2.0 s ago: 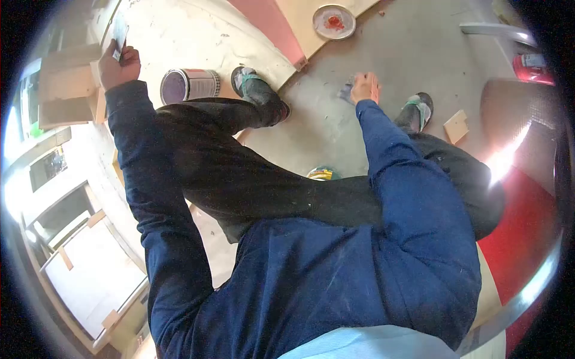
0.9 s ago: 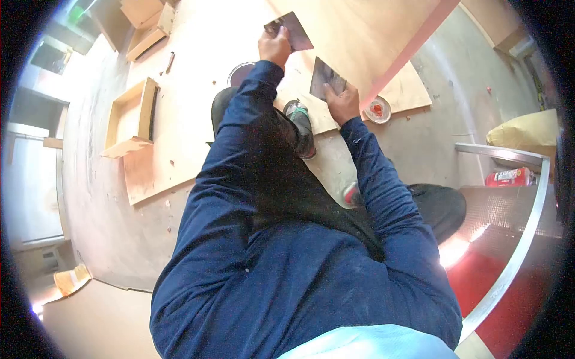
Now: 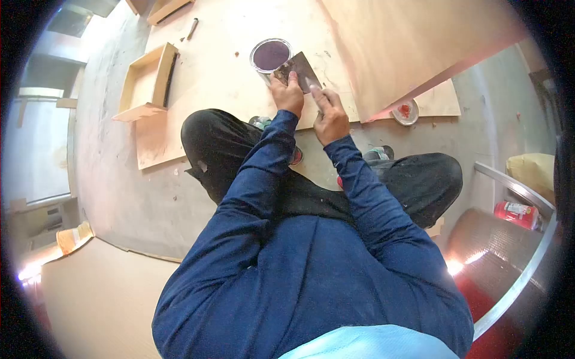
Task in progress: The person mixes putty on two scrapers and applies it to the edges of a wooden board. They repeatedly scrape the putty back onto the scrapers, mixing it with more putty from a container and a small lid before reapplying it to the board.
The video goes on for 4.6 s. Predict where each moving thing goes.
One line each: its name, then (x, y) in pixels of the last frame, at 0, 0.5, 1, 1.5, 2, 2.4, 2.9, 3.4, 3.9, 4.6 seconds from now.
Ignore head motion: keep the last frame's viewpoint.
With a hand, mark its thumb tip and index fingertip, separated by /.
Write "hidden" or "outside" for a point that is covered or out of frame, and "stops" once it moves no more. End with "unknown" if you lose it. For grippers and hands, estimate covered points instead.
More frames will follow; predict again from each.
metal putty scraper: (298, 72) (311, 85) (310, 82) (307, 78) (314, 82) (318, 87) (311, 94) (312, 81) (300, 76) (300, 75)
metal putty scraper: (314, 92) (365, 84) (293, 100) (356, 85) (354, 88) (359, 78) (337, 86) (342, 119) (319, 107) (341, 97)
left hand: (292, 71)/(286, 66) (300, 76)/(308, 78) (305, 92)/(317, 93) (304, 73)/(302, 69) (312, 78)/(309, 68) (315, 84)/(316, 82) (313, 92)/(311, 90) (311, 79)/(311, 76) (294, 73)/(287, 70) (292, 72)/(298, 71)
right hand: (324, 109)/(316, 86) (363, 94)/(363, 78) (301, 110)/(290, 93) (360, 85)/(368, 77) (352, 84)/(363, 82) (362, 79)/(372, 77) (336, 89)/(338, 87) (345, 107)/(347, 100) (331, 115)/(318, 98) (344, 107)/(338, 86)

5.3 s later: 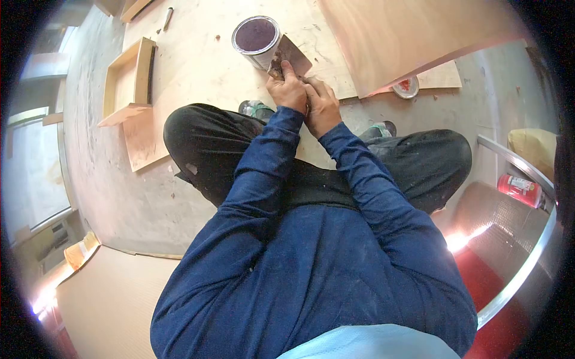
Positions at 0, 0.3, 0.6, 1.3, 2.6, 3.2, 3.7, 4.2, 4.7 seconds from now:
metal putty scraper: (290, 58) (293, 61) (313, 75) (287, 60) (276, 63) (301, 64) (289, 61) (302, 73) (298, 73)
metal putty scraper: (305, 85) (308, 87) (332, 76) (308, 81) (329, 77) (339, 74) (326, 87) (332, 72) (317, 69)
left hand: (289, 60)/(293, 60) (286, 61)/(291, 63) (308, 72)/(310, 72) (284, 58)/(277, 54) (265, 60)/(259, 61) (290, 57)/(287, 52) (279, 58)/(275, 56) (292, 62)/(284, 56) (293, 63)/(304, 72)
right hand: (313, 101)/(304, 81) (318, 97)/(308, 80) (335, 79)/(330, 61) (322, 92)/(310, 73) (332, 84)/(329, 67) (341, 70)/(341, 69) (333, 90)/(327, 80) (339, 82)/(323, 63) (327, 85)/(318, 60)

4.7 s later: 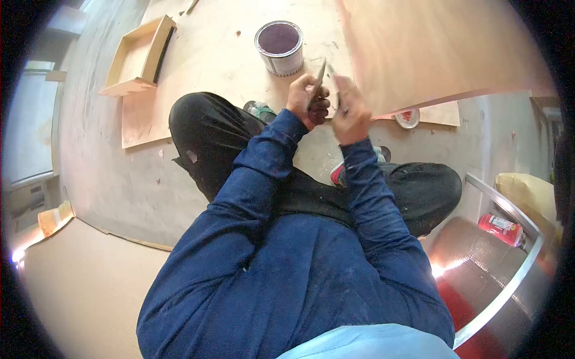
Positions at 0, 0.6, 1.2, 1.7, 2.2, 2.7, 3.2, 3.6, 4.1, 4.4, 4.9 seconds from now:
metal putty scraper: (317, 83) hidden hidden outside outside (220, 0) (252, 18) (259, 2) outside outside outside
metal putty scraper: (336, 84) (319, 64) (313, 88) (305, 67) (296, 45) (286, 24) (282, 2) outside (289, 2) (336, 13) (322, 12)
left hand: (315, 73)/(322, 84) outside outside outside outside outside (242, 9)/(255, 10) outside outside outside outside
right hand: (341, 101)/(339, 76) (321, 61)/(324, 57) (316, 87)/(319, 78) (280, 43)/(282, 43) (282, 48)/(282, 50) (296, 23)/(291, 17) (289, 8)/outside (276, 5)/outside (300, 15)/outside (346, 24)/(348, 18) (331, 14)/(335, 8)

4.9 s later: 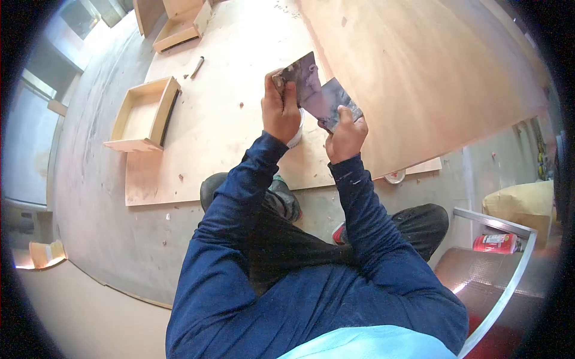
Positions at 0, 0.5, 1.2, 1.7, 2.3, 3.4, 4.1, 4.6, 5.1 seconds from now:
metal putty scraper: (298, 80) (318, 115) (341, 139) (372, 167) (409, 181) (357, 154) (356, 155) (360, 157) (354, 157)
metal putty scraper: (333, 105) (388, 97) (382, 143) (400, 193) (428, 184) (399, 184) (403, 187) (392, 171) (389, 168)
left hand: (291, 83)/(286, 73) (301, 114)/(302, 103) (326, 138)/(322, 127) (358, 162)/(359, 153) (400, 178)/(400, 168) (355, 151)/(356, 144) (355, 152)/(355, 144) (357, 151)/(359, 143) (352, 153)/(353, 143)
right hand: (341, 107)/(343, 100) (389, 110)/(398, 99) (380, 160)/(385, 137) (400, 201)/(403, 181) (415, 207)/(423, 195) (400, 189)/(400, 188) (398, 187)/(398, 185) (388, 174)/(387, 170) (385, 171)/(383, 169)

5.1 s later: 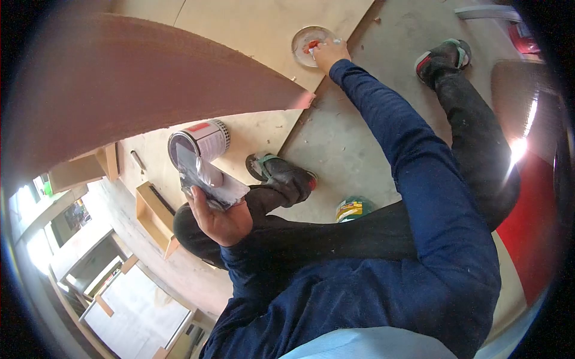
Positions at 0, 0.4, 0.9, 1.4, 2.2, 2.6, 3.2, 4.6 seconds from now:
metal putty scraper: (209, 180) (210, 180) (208, 181) (264, 177) (233, 210) (231, 219) (241, 215) (225, 221)
metal putty scraper: (323, 48) (324, 51) (325, 53) (397, 105) (338, 185) (278, 230) (273, 214) (318, 189)
left hand: (195, 192)/(191, 174) (195, 193)/(190, 174) (192, 194)/(188, 173) (232, 190)/(240, 164) (217, 212)/(207, 198) (219, 220)/(205, 204) (224, 216)/(215, 199) (207, 225)/(199, 209)
right hand: (322, 56)/(321, 55) (324, 60)/(323, 58) (332, 56)/(328, 55) (409, 122)/(391, 77) (382, 204)/(314, 198) (327, 248)/(262, 240) (336, 232)/(272, 235) (352, 209)/(302, 199)

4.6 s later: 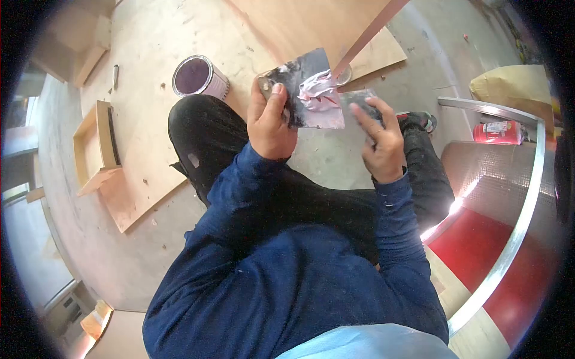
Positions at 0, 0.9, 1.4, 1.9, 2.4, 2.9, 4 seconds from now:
metal putty scraper: (302, 90) (311, 95) (308, 98) (305, 91) (320, 103) (316, 101) (298, 89)
metal putty scraper: (362, 109) (342, 103) (366, 117) (362, 111) (360, 113) (346, 109) (387, 119)
left hand: (280, 86)/(282, 72) (293, 90)/(297, 79) (292, 94)/(289, 82) (284, 88)/(284, 73) (299, 106)/(292, 93) (299, 95)/(302, 81) (279, 91)/(274, 78)
right hand: (369, 139)/(355, 107) (359, 131)/(359, 107) (376, 140)/(354, 112) (370, 136)/(364, 109) (393, 118)/(392, 105) (356, 137)/(351, 123) (390, 129)/(390, 107)

